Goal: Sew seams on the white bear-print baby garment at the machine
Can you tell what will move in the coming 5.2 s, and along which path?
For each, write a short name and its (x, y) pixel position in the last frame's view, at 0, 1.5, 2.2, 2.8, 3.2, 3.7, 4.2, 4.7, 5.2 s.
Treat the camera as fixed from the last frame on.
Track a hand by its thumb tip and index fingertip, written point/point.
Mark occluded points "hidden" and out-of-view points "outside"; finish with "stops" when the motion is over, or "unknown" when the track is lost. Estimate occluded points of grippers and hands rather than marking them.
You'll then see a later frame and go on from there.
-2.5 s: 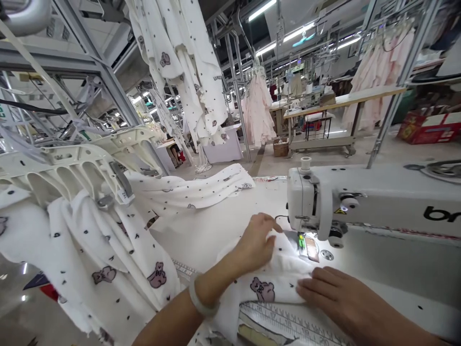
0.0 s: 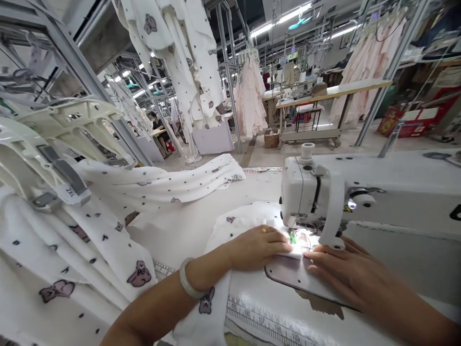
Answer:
white bear-print baby garment: (234, 240) (237, 236) (236, 294) (250, 310) (252, 308) (253, 286) (254, 282) (254, 274) (256, 263)
left hand: (281, 252)/(292, 252) (274, 239)/(290, 240) (246, 223)/(248, 211) (278, 255)/(276, 239) (278, 278)/(291, 266) (281, 259)/(294, 253) (282, 258)/(294, 251) (281, 250)/(289, 250) (274, 240)/(287, 235)
right hand: (312, 269)/(301, 260) (307, 268)/(295, 249) unknown

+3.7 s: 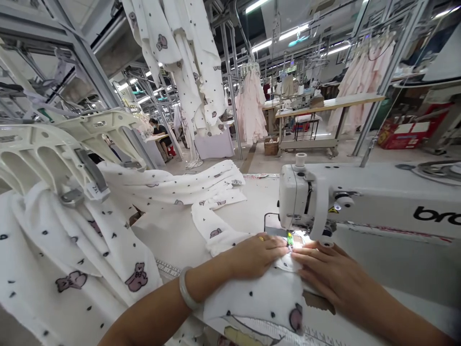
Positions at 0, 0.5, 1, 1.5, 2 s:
white bear-print baby garment: (252, 284) (254, 280) (253, 273) (255, 263) (253, 266)
left hand: (279, 259)/(291, 254) (280, 258)/(291, 252) (279, 250)/(287, 251) (273, 241)/(284, 238) (271, 243)/(285, 240)
right hand: (299, 274)/(287, 255) (302, 275)/(287, 259) (301, 271)/(288, 260) (301, 267)/(291, 255) (303, 266)/(297, 263)

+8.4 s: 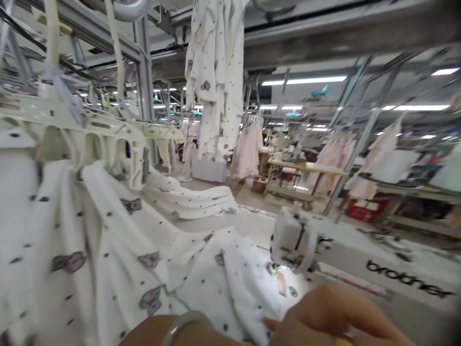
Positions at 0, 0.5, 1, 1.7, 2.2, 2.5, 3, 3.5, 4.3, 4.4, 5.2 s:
white bear-print baby garment: hidden (199, 281) (195, 287) (206, 283) (211, 276) (209, 274) (204, 276) (202, 275) (209, 274) (213, 272) (214, 278)

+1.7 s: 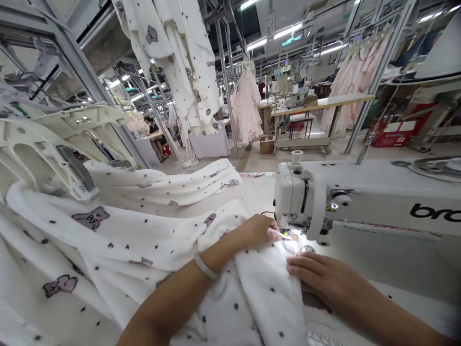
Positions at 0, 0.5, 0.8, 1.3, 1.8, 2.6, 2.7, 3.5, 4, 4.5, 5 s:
white bear-print baby garment: (212, 264) (211, 260) (211, 257) (208, 258) (207, 257) (211, 256) (212, 255) (214, 261) (208, 254) stops
left hand: (281, 239)/(277, 238) (277, 254)/(274, 255) (282, 254)/(275, 253) (282, 254)/(278, 249) (278, 240)/(278, 242) (287, 261)/(286, 238) (294, 306)/(297, 272) (283, 291)/(294, 288) (283, 253)/(288, 251) (264, 250)/(272, 251) (273, 256)/(283, 256)
right hand: (305, 278)/(288, 272) (315, 293)/(288, 291) (314, 293)/(287, 291) (298, 281)/(282, 261) (299, 271)/(283, 251) (310, 277)/(296, 264) (315, 301)/(307, 293) (330, 334)/(300, 331) (316, 289)/(296, 289) (309, 295)/(300, 302) (295, 278)/(280, 257)

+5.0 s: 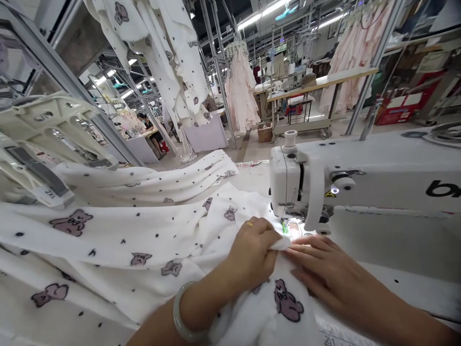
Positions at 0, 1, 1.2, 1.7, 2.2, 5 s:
white bear-print baby garment: (202, 252) (205, 251) (204, 252) (205, 254) (202, 253) (184, 274)
left hand: (271, 248)/(281, 247) (277, 262)/(291, 255) (279, 255)/(291, 253) (279, 253)/(296, 252) (279, 261)/(285, 256) outside
right hand: (295, 270)/(278, 249) (310, 284)/(297, 283) (309, 279)/(296, 277) (311, 280)/(298, 277) (307, 265)/(286, 246) unknown

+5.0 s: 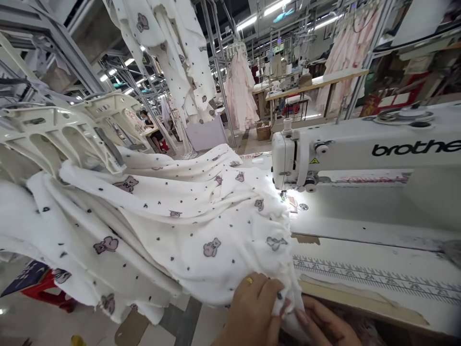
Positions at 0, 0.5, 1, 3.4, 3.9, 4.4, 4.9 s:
white bear-print baby garment: (209, 231) (210, 234) (212, 230) (223, 219) (226, 216) (223, 218) (222, 217)
left hand: (277, 301)/(286, 292) (288, 309)/(296, 307) (291, 319)/(297, 315) (271, 207)/(274, 201) (271, 213)/(264, 211) (269, 212)/(281, 208) (267, 200)/(281, 199)

